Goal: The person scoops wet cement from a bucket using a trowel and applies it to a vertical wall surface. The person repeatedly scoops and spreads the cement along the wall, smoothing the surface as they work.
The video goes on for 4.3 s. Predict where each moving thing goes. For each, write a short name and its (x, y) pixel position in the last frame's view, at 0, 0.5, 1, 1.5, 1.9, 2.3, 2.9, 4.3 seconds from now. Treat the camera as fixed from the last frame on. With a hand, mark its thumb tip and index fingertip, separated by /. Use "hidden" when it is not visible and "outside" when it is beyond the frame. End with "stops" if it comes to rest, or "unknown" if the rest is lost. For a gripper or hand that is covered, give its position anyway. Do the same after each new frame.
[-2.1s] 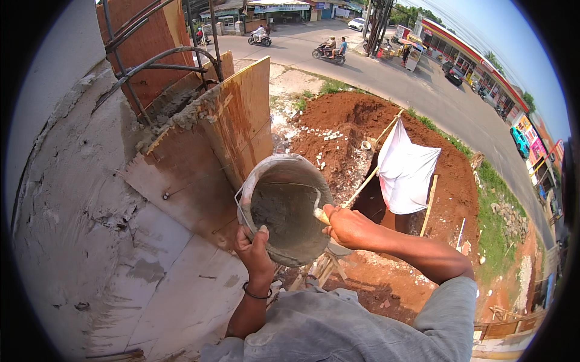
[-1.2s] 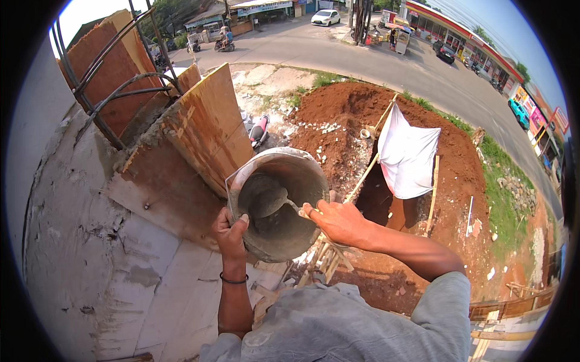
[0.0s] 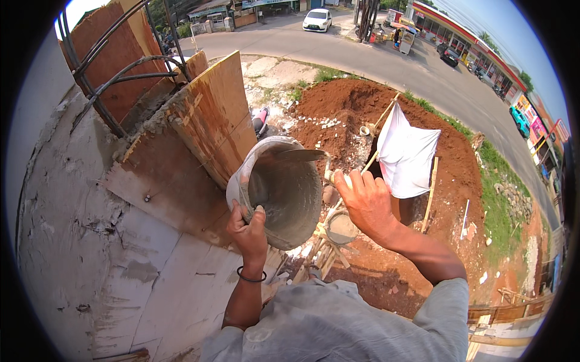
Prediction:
wooden-handled oval trowel: (313, 158) (314, 182) (290, 182) (295, 136) (146, 90) (167, 77) (308, 236) (359, 224)
grey cement bucket with wire handle: (275, 193) (288, 174) (283, 164) (300, 183) (319, 198) (318, 201) (286, 238) (313, 184)
left hand: (258, 208)/(253, 218) (272, 198)/(269, 200) (251, 192)/(244, 190) (253, 195)/(249, 185) (274, 205)/(270, 207) (270, 207)/(266, 210) (260, 241)/(258, 236) (280, 266)/(275, 267)
right hand: (349, 199)/(340, 179) (335, 193)/(339, 184) (329, 202)/(329, 185) (364, 137)/(351, 113) (161, 56)/(198, 25) (189, 38)/(235, 26) (320, 253)/(325, 244) (351, 237)/(354, 240)

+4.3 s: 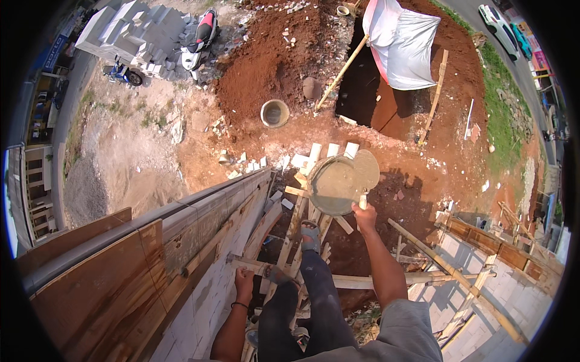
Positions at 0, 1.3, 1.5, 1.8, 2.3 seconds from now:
wooden-handled oval trowel: (365, 178) (302, 200) (258, 264) hidden hidden
cement-crusted bucket with wire handle: (335, 186) (317, 223) (289, 303) outside hidden
left hand: (252, 270)/(247, 268) (246, 337)/(246, 335) (239, 313)/(243, 307) (191, 354)/(219, 334) unknown
right hand: (353, 204)/(358, 206) (319, 240)/(328, 231) (302, 325)/(320, 308) unknown

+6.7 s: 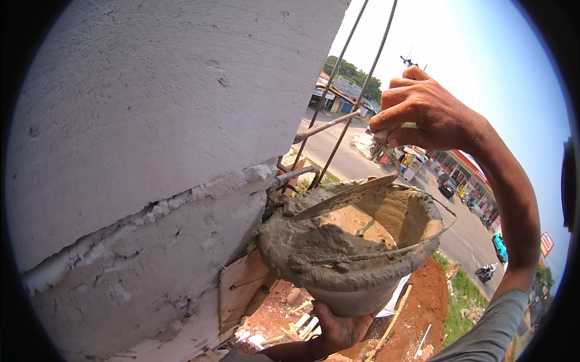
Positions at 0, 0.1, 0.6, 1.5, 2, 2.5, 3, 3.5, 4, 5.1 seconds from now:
wooden-handled oval trowel: (364, 187) (389, 217) (368, 179) (373, 234) (354, 188) (362, 224) (357, 192) (369, 204) (368, 190) (376, 205)
right hand: (385, 147)/(376, 136) (395, 168)/(386, 160) (387, 130)/(380, 124) (394, 193)/(381, 180) (383, 150)/(379, 139) (375, 182)/(369, 169) (383, 144)/(380, 141) (381, 162)/(379, 166) (394, 150)/(388, 141) (379, 172)/(380, 173)

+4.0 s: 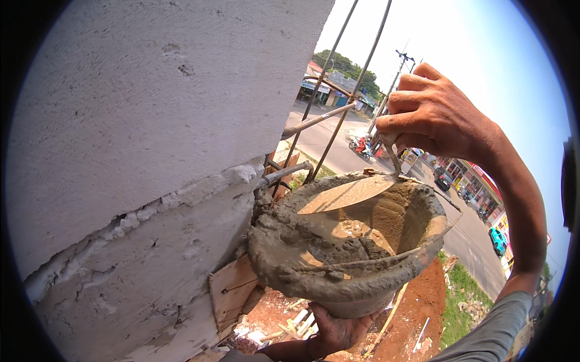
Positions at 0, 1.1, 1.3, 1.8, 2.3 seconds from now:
wooden-handled oval trowel: (365, 187) (374, 204) (364, 223) (383, 212) (362, 215)
right hand: (392, 145)/(387, 136) (377, 168)/(378, 170) (377, 183)/(375, 182) (402, 166)/(405, 158) (374, 171)/(373, 165)

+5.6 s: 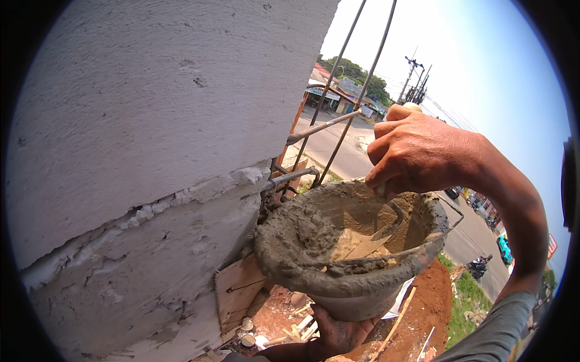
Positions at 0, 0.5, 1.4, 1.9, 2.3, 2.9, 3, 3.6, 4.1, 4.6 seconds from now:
wooden-handled oval trowel: (376, 240) (356, 191) (361, 172) (467, 126) (448, 179) (412, 220) (399, 222) (344, 304) (332, 311) (318, 336)
cement-crusted bucket with wire handle: hidden hidden (347, 246) (343, 245) (346, 262) (362, 308) (357, 314) (313, 333) (308, 339) (270, 348)
right hand: (381, 191)/(382, 186) (378, 153)/(379, 149) (387, 136)/(386, 130) (469, 197)/(460, 185) (435, 250)/(440, 241) (421, 275)/(421, 261) (406, 282)/(411, 274) (322, 325)/(323, 328) (315, 317)/(314, 318) (320, 354)/(325, 348)

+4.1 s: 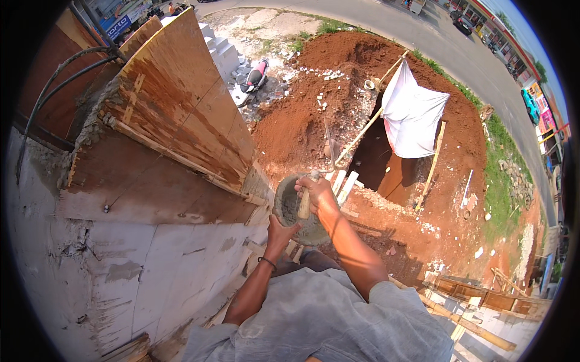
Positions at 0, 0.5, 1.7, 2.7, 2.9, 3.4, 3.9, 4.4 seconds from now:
wooden-handled oval trowel: (319, 167) (322, 200) (283, 209) (282, 219) (269, 225) (261, 225) (172, 110) (90, 50)
cement-crusted bucket with wire handle: (304, 210) (274, 229) (269, 228) (257, 220) (248, 217) (236, 226) (240, 223) (247, 228)
left hand: (296, 220)/(282, 219) (262, 227)/(255, 235) (258, 233)/(254, 229) (250, 225)/(244, 228) (238, 225)/(233, 225) (210, 240)/(201, 227) (216, 239)/(206, 223) (225, 238)/(216, 229)
right hand: (299, 181)/(300, 181) (330, 224)/(336, 214) (296, 223)/(296, 219) (302, 220)/(303, 216) (294, 226)/(295, 220) (300, 225)/(293, 210) (229, 43)/outside unknown

